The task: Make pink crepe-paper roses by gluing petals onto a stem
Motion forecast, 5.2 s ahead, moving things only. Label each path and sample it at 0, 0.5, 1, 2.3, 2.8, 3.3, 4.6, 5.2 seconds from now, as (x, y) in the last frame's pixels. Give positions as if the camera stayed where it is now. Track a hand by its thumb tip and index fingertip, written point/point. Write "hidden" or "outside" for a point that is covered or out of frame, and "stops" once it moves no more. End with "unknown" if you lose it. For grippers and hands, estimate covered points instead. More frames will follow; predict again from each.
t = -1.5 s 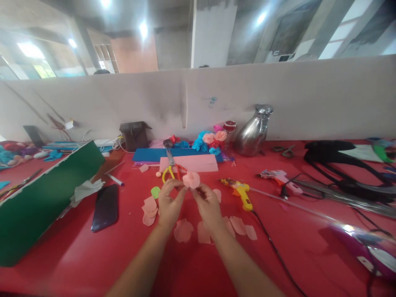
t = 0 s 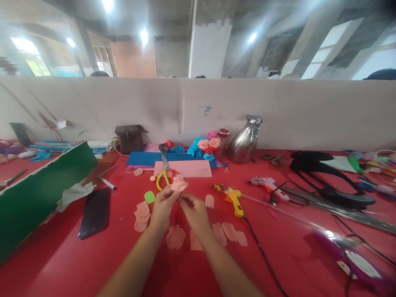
pink crepe-paper rose: (179, 184) (185, 189) (185, 189) (212, 122) (210, 133) (212, 133) hidden hidden
right hand: (179, 196)/(176, 197) (201, 190)/(200, 187) (194, 191)/(192, 189) (215, 117)/(215, 120) (212, 129)/(212, 131) (215, 130)/(214, 131) (260, 221)/(256, 216) (237, 208)/(238, 198)

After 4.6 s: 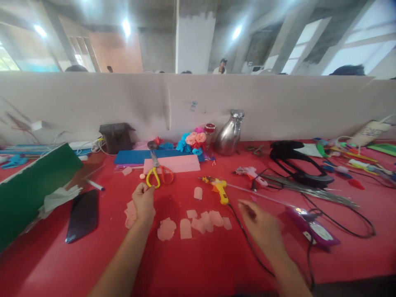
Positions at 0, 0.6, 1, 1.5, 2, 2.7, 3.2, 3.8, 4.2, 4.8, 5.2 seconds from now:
pink crepe-paper petal: (198, 193) (198, 193) (199, 192) (184, 197) (182, 196) (188, 187) (192, 185) (180, 192) (174, 188) stops
left hand: (154, 186)/(144, 195) (165, 188)/(165, 184) (172, 196)/(176, 194) (183, 194)/(184, 195) (182, 195)/(181, 188) (178, 194)/(179, 189) (185, 194)/(186, 192) (179, 191)/(179, 191) (173, 191)/(173, 183) (179, 191)/(176, 183) (175, 192)/(173, 183)
right hand: (242, 205)/(239, 202) (223, 197)/(224, 188) (201, 194)/(198, 195) (188, 194)/(187, 200) (189, 193)/(188, 197) (196, 188)/(195, 191) (201, 187)/(199, 188) (191, 195)/(187, 193) (178, 190)/(177, 189) (180, 192)/(181, 190) (180, 190)/(183, 188)

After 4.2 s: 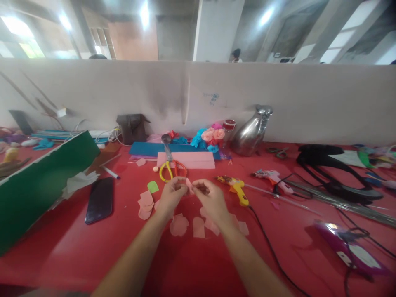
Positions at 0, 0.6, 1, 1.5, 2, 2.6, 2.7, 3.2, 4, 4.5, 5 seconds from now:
pink crepe-paper petal: (189, 185) (189, 185) (192, 185) (194, 184) (195, 185) (201, 184) (205, 183) (193, 185) (190, 185) (191, 190) (195, 184)
small pointed pink paper scrap: hidden hidden hidden hidden hidden (192, 192) (191, 191) (168, 201) (120, 226) stops
left hand: (188, 188)/(188, 180) (195, 189)/(192, 180) (191, 189)/(188, 180) (191, 187)/(190, 182) (193, 191)/(191, 181) (195, 189)/(189, 182) (193, 188)/(187, 182) (184, 180)/(184, 178) (192, 191)/(193, 191) stops
right hand: (193, 187)/(193, 186) (195, 190)/(196, 188) (196, 188)/(199, 186) (199, 187)/(201, 186) (196, 187)/(194, 187) (201, 184)/(199, 190) (203, 184)/(203, 188) (196, 188)/(196, 186) (195, 189)/(192, 188) (195, 192)/(191, 188) (201, 187)/(199, 187)

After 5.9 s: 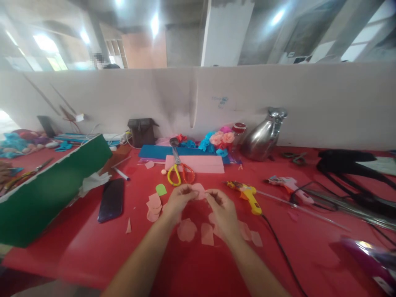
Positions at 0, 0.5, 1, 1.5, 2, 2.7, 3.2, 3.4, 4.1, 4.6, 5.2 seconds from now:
pink crepe-paper petal: (199, 191) (151, 164) hidden hidden hidden hidden hidden hidden hidden hidden hidden
thin wire stem: hidden hidden hidden hidden hidden (180, 185) (182, 176) (176, 175) (174, 212) (177, 217) (188, 206)
left hand: (200, 192)/(197, 193) (157, 164)/(156, 163) (158, 164)/(160, 163) (142, 157)/(146, 160) (131, 155)/(133, 156) (172, 190)/(171, 191) (149, 173)/(149, 173) (143, 170)/(144, 169) (187, 197)/(189, 197) (188, 196)/(190, 196) (187, 208)/(189, 208)
right hand: (206, 194)/(206, 193) (206, 200)/(199, 200) (205, 196)/(201, 196) (203, 198)/(197, 197) (201, 196)/(197, 195) (195, 182)/(194, 181) (222, 177)/(223, 179) (212, 179)/(213, 181) (197, 185)/(197, 187) (197, 185)/(194, 188) (214, 179)/(211, 181)

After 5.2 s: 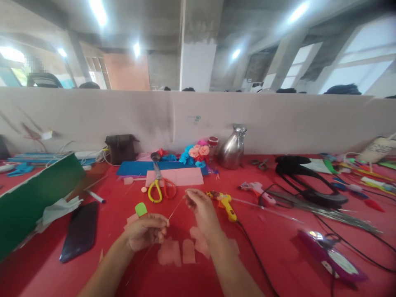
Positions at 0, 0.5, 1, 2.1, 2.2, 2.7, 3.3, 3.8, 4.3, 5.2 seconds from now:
thin wire stem: (166, 223) (168, 223) (166, 227) (170, 222) (170, 222) (169, 224) (169, 224) (167, 222) (140, 203) hidden
left hand: (166, 225)/(167, 224) (168, 223)/(169, 222) (167, 224)/(169, 223) (168, 227)/(169, 225) (168, 227)/(169, 225) (167, 227)/(169, 226) (167, 229)/(169, 227) (165, 225)/(167, 225) (156, 195)/(163, 193) (130, 191)/(137, 188)
right hand: (189, 192)/(187, 193) (178, 199)/(177, 199) (182, 196)/(181, 195) (185, 196)/(184, 195) (185, 196)/(184, 195) (183, 197)/(183, 195) (184, 197)/(183, 196) (183, 197)/(182, 196) (166, 189)/(166, 188) (158, 196)/(156, 183)

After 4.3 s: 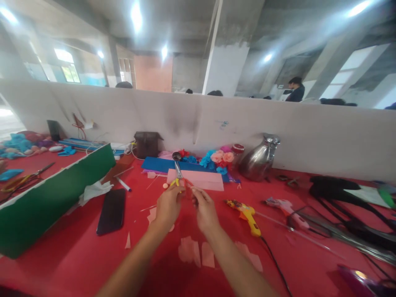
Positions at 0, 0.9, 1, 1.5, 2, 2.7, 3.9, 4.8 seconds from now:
scissors with yellow and red handles: (179, 177) (178, 179) (178, 179) (194, 178) (214, 190) (204, 191) (204, 204) (203, 206)
left hand: (182, 195)/(188, 194) (155, 186)/(161, 184) (155, 186)/(160, 184) (151, 183)/(154, 183) (154, 177)/(155, 177) (151, 171)/(153, 176) (165, 190)/(170, 190) (163, 199)/(170, 194)
right hand: (193, 190)/(192, 189) (179, 195)/(179, 183) (179, 195)/(179, 183) (189, 189)/(193, 183) (208, 198)/(212, 204) (200, 202)/(203, 203) (203, 208)/(200, 202) (198, 207)/(199, 210)

